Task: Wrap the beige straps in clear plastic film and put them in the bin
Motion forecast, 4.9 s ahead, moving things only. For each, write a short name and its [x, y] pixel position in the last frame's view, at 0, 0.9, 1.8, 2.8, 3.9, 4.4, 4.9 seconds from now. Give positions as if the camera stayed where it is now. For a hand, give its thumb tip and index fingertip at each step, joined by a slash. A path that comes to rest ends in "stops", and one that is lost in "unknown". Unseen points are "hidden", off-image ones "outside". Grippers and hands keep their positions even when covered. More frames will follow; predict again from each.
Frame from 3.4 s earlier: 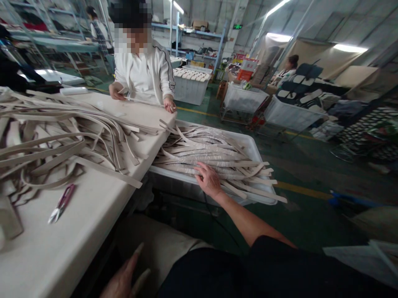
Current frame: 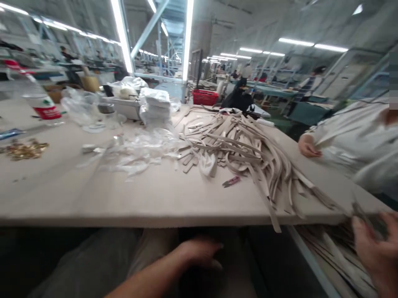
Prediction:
clear plastic sleeve: [208, 163] [208, 164] [207, 215] [197, 199] [197, 188] [217, 198] [210, 188]
clear plastic sleeve: hidden hidden hidden hidden hidden [187, 193] [182, 180]
left hand: [219, 276]/[222, 247] [224, 255]/[225, 239] [204, 217]/[208, 209] [191, 213]/[198, 227] unknown
right hand: [326, 205]/[342, 188] [212, 163]/[208, 165] [213, 200]/[204, 202] [211, 165]/[205, 164] [207, 195]/[199, 189] [216, 189]/[211, 186] [216, 187]/[211, 180]

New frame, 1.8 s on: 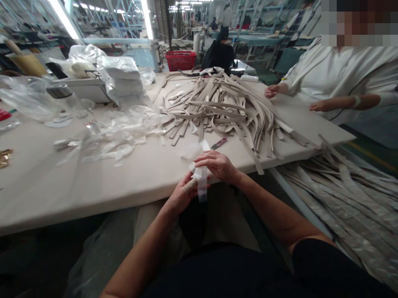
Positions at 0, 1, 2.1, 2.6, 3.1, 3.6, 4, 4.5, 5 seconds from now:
clear plastic sleeve: [201, 176] [190, 166] [189, 157] [209, 161] [202, 154] [202, 152] [202, 155] [209, 178] [208, 178]
clear plastic sleeve: hidden hidden hidden [177, 160] [171, 152] [162, 151] stops
left hand: [198, 178]/[202, 172] [185, 177]/[194, 187] unknown
right hand: [204, 163]/[196, 166] [199, 133]/[193, 133] [199, 161]/[191, 157] [206, 153]/[202, 152] [207, 152]/[201, 147] [205, 152]/[199, 148] [204, 151]/[198, 149] [198, 153]/[195, 154] [204, 154]/[197, 154]

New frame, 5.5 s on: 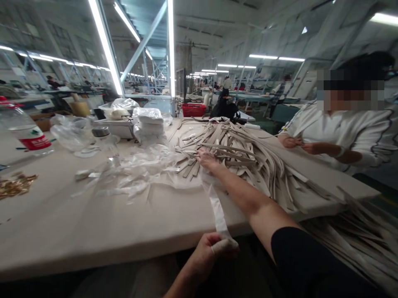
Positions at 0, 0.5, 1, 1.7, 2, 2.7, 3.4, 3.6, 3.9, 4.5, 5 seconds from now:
clear plastic sleeve: [218, 211] [212, 213] [194, 216] outside hidden outside outside outside outside outside outside
beige strap: [215, 155] [217, 158] [231, 257] [207, 280] [211, 295] outside [198, 295] [197, 296] [200, 293] outside [206, 268]
left hand: [233, 242]/[239, 249] [214, 229]/[220, 228] [194, 219]/[195, 215] outside/[77, 296] outside [174, 292]/[174, 297] [171, 290]/[182, 295] [176, 289]/[184, 295] [180, 291]/[187, 296] outside/[192, 294] outside
right hand: [194, 158]/[195, 155] [212, 159]/[213, 160] [260, 287]/outside outside/[197, 296] outside outside outside outside outside outside [210, 283]/outside

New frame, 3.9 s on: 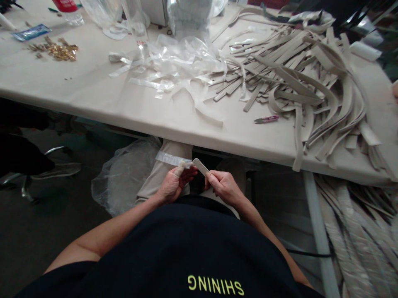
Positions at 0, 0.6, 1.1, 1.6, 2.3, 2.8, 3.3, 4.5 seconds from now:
clear plastic sleeve: [170, 159] [171, 161] [174, 164] [170, 163] [174, 159] [175, 162] stops
beige strap: [201, 168] [198, 174] [212, 159] [186, 158] [215, 183] [211, 184] [207, 178] [218, 175]
left hand: [188, 161]/[192, 167] [191, 164]/[196, 168] [196, 171]/[202, 181] [199, 175]/[199, 180] [192, 163]/[190, 171] [192, 165]/[192, 171] [202, 175]/[200, 178] [199, 171]/[200, 174]
right hand: [204, 174]/[207, 188] [201, 178]/[205, 192] [212, 164]/[207, 174] [187, 162]/[187, 170] [220, 185]/[227, 201] [216, 187]/[224, 202] [206, 181]/[210, 193] [232, 178]/[227, 164]

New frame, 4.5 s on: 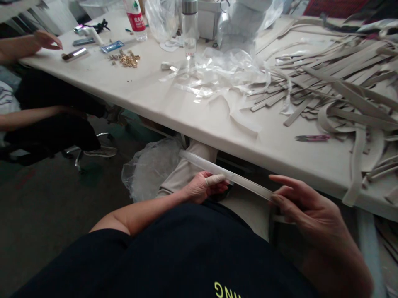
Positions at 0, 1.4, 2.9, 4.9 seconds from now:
clear plastic sleeve: [206, 165] [219, 170] [244, 190] hidden
clear plastic sleeve: [233, 114] [233, 114] [233, 114] [230, 129]
beige strap: [247, 185] [266, 199] [276, 193] hidden
left hand: [228, 176]/[226, 180] [237, 183]/[228, 185] [271, 187]/[265, 187] [237, 147]/[238, 137]
right hand: [263, 192]/[258, 177] [309, 222]/[296, 216] [324, 174]/[297, 166] unknown

